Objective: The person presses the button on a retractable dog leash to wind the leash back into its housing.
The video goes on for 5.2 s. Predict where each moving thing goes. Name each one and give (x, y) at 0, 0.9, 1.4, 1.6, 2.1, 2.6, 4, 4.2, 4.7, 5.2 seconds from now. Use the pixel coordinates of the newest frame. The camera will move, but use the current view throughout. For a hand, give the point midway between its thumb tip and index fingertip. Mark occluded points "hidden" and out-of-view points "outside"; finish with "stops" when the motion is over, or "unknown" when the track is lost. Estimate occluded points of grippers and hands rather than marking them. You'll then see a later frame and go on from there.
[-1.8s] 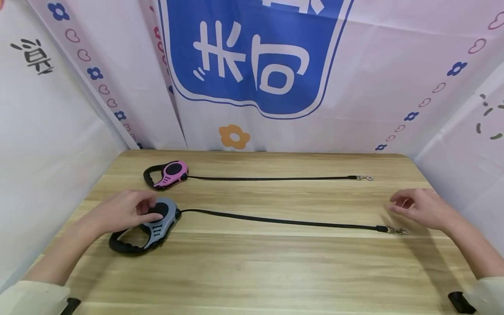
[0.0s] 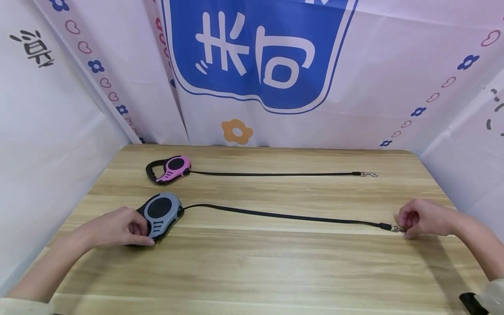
gray retractable dog leash: (160, 216) (159, 216) (159, 216) (158, 216) (157, 213) (158, 209) (160, 197) stops
left hand: (143, 243) (137, 245) (135, 242) (135, 241) (134, 234) (135, 226) (144, 196) (145, 193) (146, 184) (144, 181)
right hand: (396, 234) (401, 234) (403, 233) (402, 232) (404, 230) (403, 229) (402, 225) (402, 225) (401, 224) (399, 221)

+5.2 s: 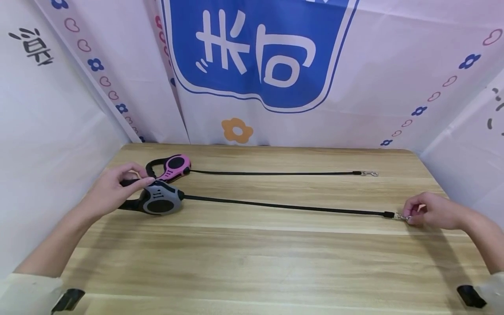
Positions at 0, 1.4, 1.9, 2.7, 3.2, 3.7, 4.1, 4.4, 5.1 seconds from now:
gray retractable dog leash: (159, 198) (161, 194) (163, 190) (169, 190) (168, 193) (166, 194) (166, 195) stops
left hand: (144, 180) (140, 172) (138, 169) (147, 170) (146, 172) (145, 174) (147, 174) stops
right hand: (399, 221) (399, 211) (400, 211) (393, 210) (390, 203) (389, 195) (393, 192) (393, 192) (389, 191)

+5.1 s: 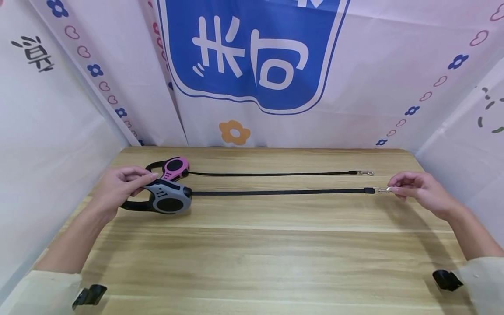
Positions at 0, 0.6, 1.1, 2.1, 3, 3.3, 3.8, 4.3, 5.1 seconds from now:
gray retractable dog leash: (168, 197) (168, 196) (170, 196) (172, 196) (175, 196) (175, 196) (175, 195) stops
left hand: (149, 177) (149, 176) (152, 175) (154, 175) (155, 176) (155, 175) (156, 176) (158, 176) (161, 175)
right hand: (383, 189) (380, 188) (377, 187) (373, 187) (372, 186) (371, 185) (370, 186) (368, 186) (363, 185)

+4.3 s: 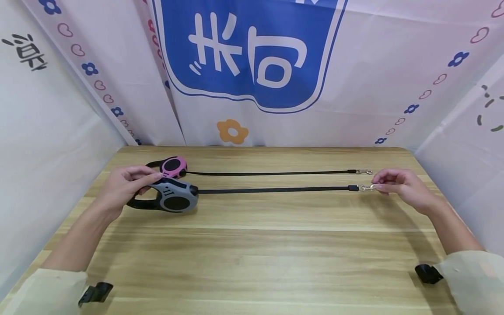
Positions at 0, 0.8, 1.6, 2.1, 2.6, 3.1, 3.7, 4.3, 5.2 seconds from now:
gray retractable dog leash: (175, 196) (176, 195) (179, 194) (181, 194) (183, 194) (186, 194) (188, 193) (190, 191) (195, 188)
left hand: (155, 176) (157, 175) (159, 175) (162, 174) (163, 175) (167, 174) (168, 174) (171, 172) (176, 169)
right hand: (367, 185) (362, 184) (360, 184) (359, 184) (355, 182) (354, 182) (351, 182) (348, 182) (346, 182)

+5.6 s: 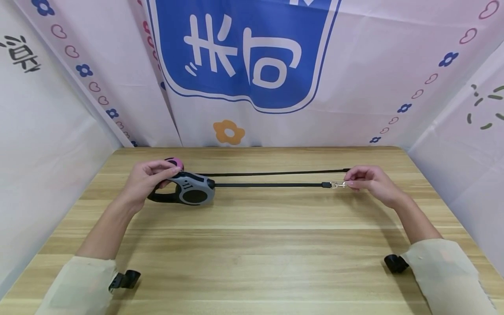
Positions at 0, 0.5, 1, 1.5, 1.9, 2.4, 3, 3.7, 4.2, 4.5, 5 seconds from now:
gray retractable dog leash: (192, 189) (193, 189) (195, 189) (200, 189) (204, 188) (205, 189) (208, 188) stops
left hand: (172, 170) (173, 170) (175, 170) (181, 170) (186, 171) (187, 171) (190, 169) (193, 170) stops
right hand: (339, 181) (338, 181) (336, 181) (332, 181) (332, 181) (331, 182) (327, 181) stops

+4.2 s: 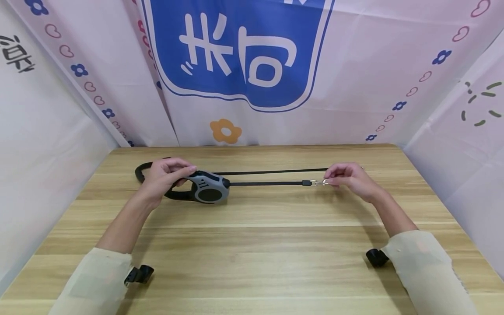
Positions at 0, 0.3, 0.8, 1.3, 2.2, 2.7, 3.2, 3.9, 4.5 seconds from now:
gray retractable dog leash: (207, 187) (208, 188) (208, 189) (210, 187) (212, 188) (215, 188) (217, 188) (220, 187) (223, 186)
left hand: (190, 170) (190, 170) (190, 172) (193, 170) (196, 170) (197, 170) (197, 171) (199, 169) (203, 168)
right hand: (319, 180) (321, 179) (319, 178) (319, 179) (316, 180) (314, 179) (313, 180) (309, 176) (308, 177)

